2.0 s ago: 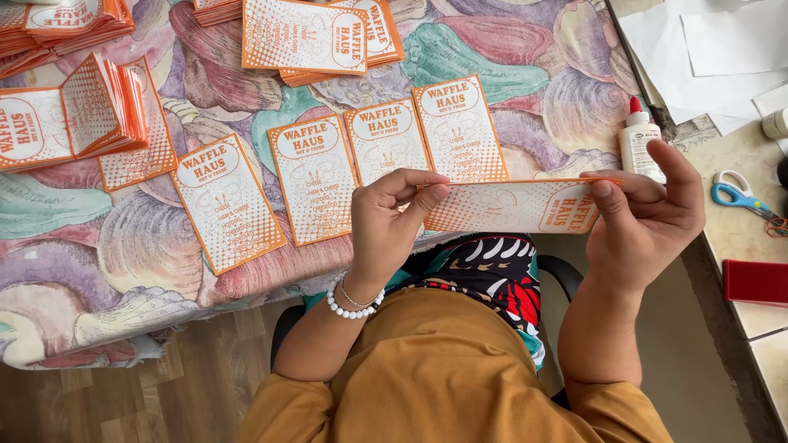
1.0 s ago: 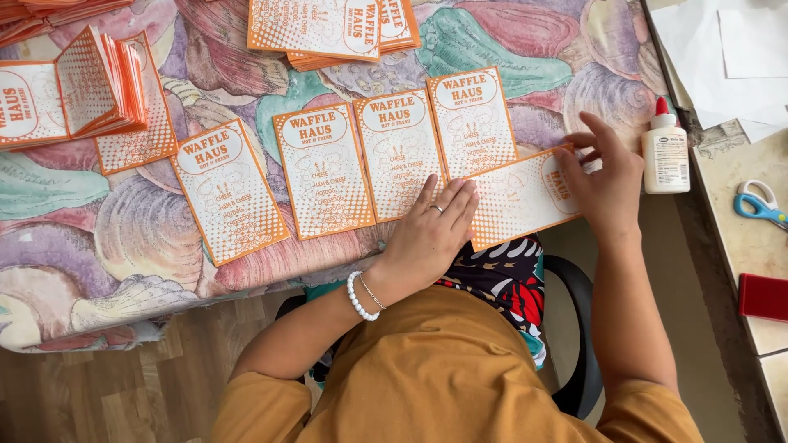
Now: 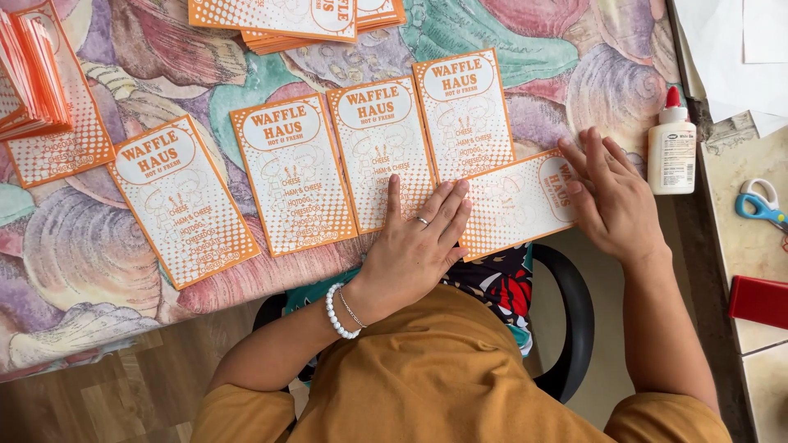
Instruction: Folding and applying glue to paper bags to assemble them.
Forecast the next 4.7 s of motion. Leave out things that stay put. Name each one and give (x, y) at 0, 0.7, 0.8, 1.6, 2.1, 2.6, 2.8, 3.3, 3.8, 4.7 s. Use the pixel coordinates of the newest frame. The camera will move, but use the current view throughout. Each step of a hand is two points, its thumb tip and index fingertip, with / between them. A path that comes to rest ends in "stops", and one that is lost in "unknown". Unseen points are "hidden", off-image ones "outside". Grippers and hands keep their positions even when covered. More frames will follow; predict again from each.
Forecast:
orange and white Waffle Haus paper bag: (517, 206) (514, 203) (513, 204) (515, 205) (593, 211) (609, 110) stops
orange and white Waffle Haus paper bag: (464, 117) (464, 117) (464, 117) (464, 117) (464, 117) (464, 117) (465, 130) (520, 140) (524, 130) (520, 127)
left hand: (468, 251)/(472, 200) (466, 252)/(472, 199) (465, 252)/(472, 199) (472, 256)/(470, 202) (517, 276)/(514, 237) (475, 199)/(480, 215) (496, 202)/(490, 200) (496, 212)/(501, 185) (475, 212)/(465, 163) (473, 273)/(465, 204)
right hand: (575, 183)/(588, 131) (582, 177)/(581, 134) (582, 178)/(579, 135) (608, 184)/(635, 128) (596, 229)/(690, 196) (646, 95)/(717, 31) (585, 172)/(632, 133) (535, 175)/(551, 148) (559, 165)/(598, 126) (597, 152)/(638, 101)

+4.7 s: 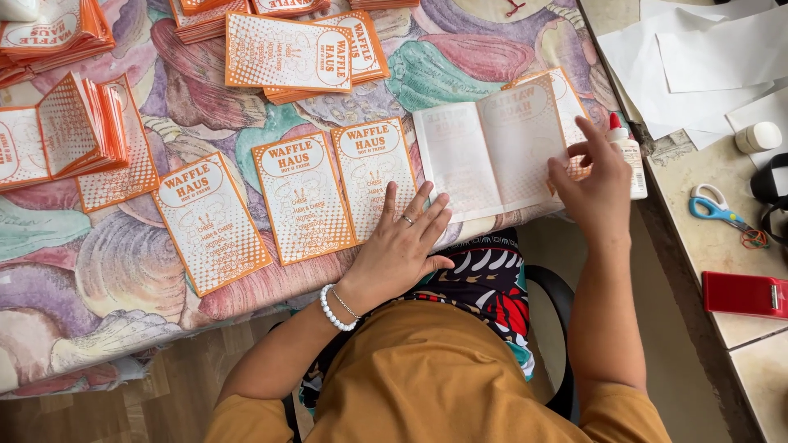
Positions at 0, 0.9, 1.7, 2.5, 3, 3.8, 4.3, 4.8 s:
white glue bottle with red cap: (625, 162) (692, 179) (511, 220) (514, 216) (507, 224) (549, 198) (555, 199) (565, 199)
right hand: (557, 164)/(581, 120) (685, 190)/(704, 194) (495, 211)/(533, 209) (502, 203)/(538, 213) (492, 214)/(534, 214) (539, 180)/(573, 196) (546, 180)/(577, 195) (556, 182)/(589, 195)

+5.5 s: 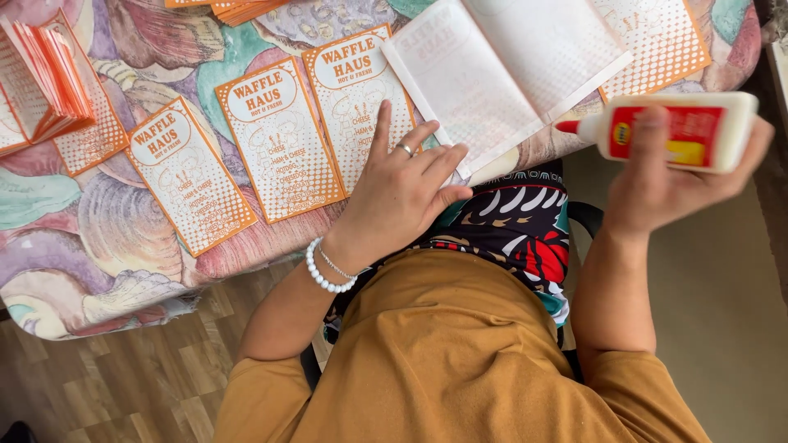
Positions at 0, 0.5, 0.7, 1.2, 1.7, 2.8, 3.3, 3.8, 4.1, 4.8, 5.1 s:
orange and white Waffle Haus paper bag: (507, 64) (512, 64) (517, 54) (465, 93) (467, 134) (448, 80) (445, 75) (439, 78) stops
white glue bottle with red cap: (671, 132) (742, 178) (758, 192) (734, 180) (690, 170) (563, 175) (498, 177) (483, 191) (480, 194) (494, 191) (507, 184)
left hand: (475, 194)/(464, 151) (491, 49)/outside (493, 25)/outside (409, 113)/(363, 38) (432, 109)/(430, 69) (431, 167)/(442, 134) (423, 177)/(434, 150) (417, 175)/(431, 151) stops
right hand: (655, 102)/(704, 132) (758, 163)/(760, 180) (776, 176)/(781, 186) (749, 164)/(761, 174) (697, 155)/(724, 158) (535, 156)/(591, 170) (469, 162)/(521, 161) (455, 173)/(507, 175) (453, 174)/(504, 176) (471, 170)/(523, 178) (481, 164)/(533, 175)

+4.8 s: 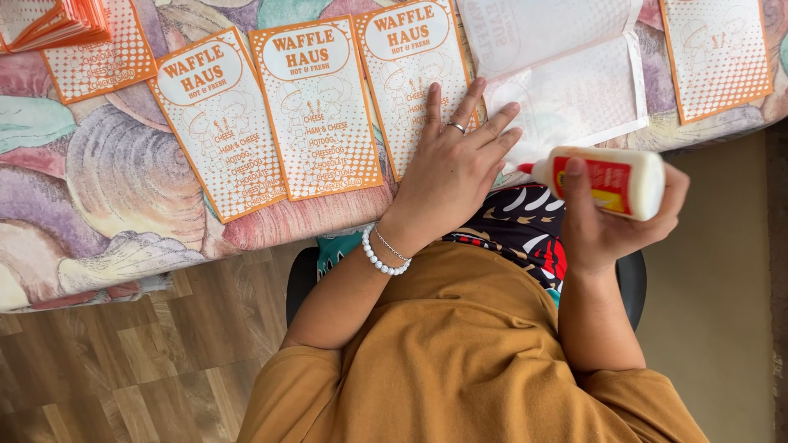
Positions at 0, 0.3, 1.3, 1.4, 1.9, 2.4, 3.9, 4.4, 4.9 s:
orange and white Waffle Haus paper bag: (559, 59) (557, 59) (559, 61) (560, 61) (561, 59) (561, 60) (554, 54) (619, 99) (573, 102)
white glue bottle with red cap: (601, 181) (618, 175) (653, 169) (674, 162) (716, 148) (749, 139) outside outside outside
left hand: (502, 157)/(519, 135) (501, 159)/(519, 135) (502, 160)/(520, 134) (502, 159)/(520, 134) (505, 159)/(519, 133) (503, 159)/(520, 132) (506, 65)/outside (602, 114)/outside (564, 104)/(573, 35)
right hand: (581, 156)/(635, 170) (595, 151)/(648, 169) (631, 144)/(680, 164) (658, 131)/(703, 164) (699, 121)/(765, 142) (733, 116)/outside outside outside (765, 239)/outside

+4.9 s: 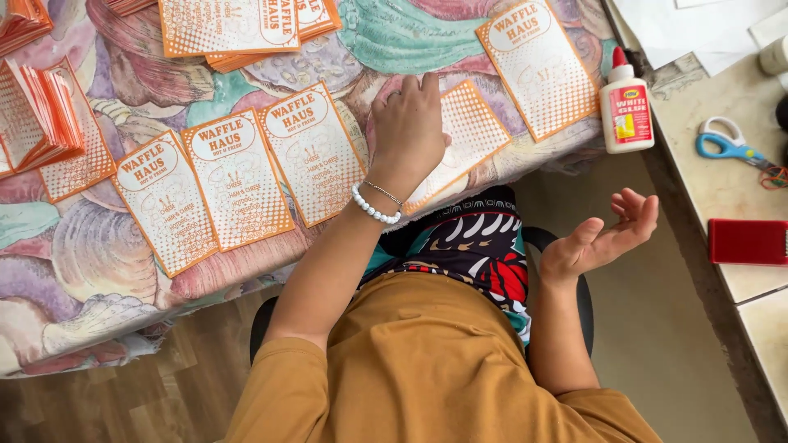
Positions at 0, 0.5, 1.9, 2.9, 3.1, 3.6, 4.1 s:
orange and white Waffle Haus paper bag: (453, 138) (464, 201) (422, 232) (384, 216) (393, 210) (407, 231) (428, 220)
left hand: (448, 140)/(433, 89) (432, 186)/(428, 181) (390, 200)/(390, 197) (357, 185)/(357, 184) (353, 190)/(351, 187) (379, 215)/(381, 205) (359, 210)/(354, 198)
right hand: (603, 223)/(653, 199) (496, 196)/(606, 117) (501, 188)/(588, 141) (454, 207)/(478, 114) (456, 171)/(496, 112) (433, 246)/(466, 150) (487, 185)/(531, 124)

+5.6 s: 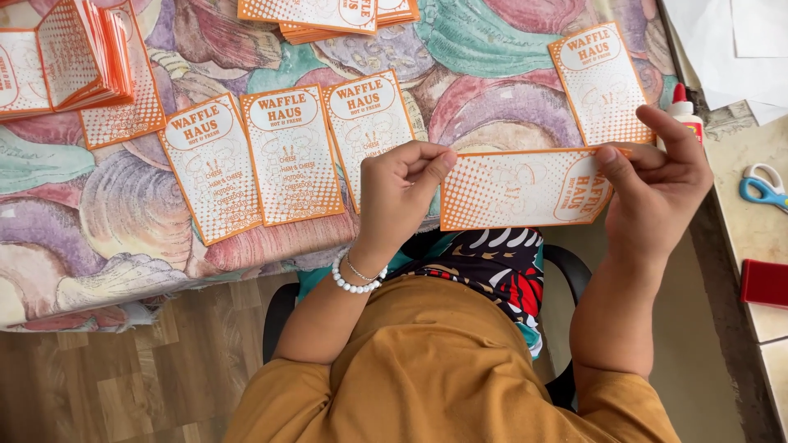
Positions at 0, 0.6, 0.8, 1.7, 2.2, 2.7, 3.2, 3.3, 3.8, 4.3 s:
orange and white Waffle Haus paper bag: (527, 188) (507, 160) (511, 155) (513, 160) (508, 166) (515, 174) (601, 109) (612, 82) (622, 87) (622, 87)
orange and white Waffle Haus paper bag: (371, 133) (371, 133) (371, 133) (371, 133) (371, 133) (371, 133) (371, 133) (371, 133) (379, 133) (461, 114)
left hand: (453, 157)/(454, 157) (473, 208)/(468, 157) (479, 211)/(468, 157) (474, 205)/(468, 162) (429, 146)/(465, 106) (424, 150)/(437, 104) (418, 206)/(408, 193) (416, 205)/(408, 203) (406, 182)/(434, 157) (433, 178)/(426, 146)
right hand: (601, 149)/(643, 113) (538, 131)/(560, 99) (472, 177)/(468, 134) (568, 145)/(559, 119) (576, 207)/(579, 208) (517, 202)/(514, 212) (645, 110)/(658, 66) (662, 79)/(673, 30) (671, 79)/(708, 32) (460, 196)/(461, 165)

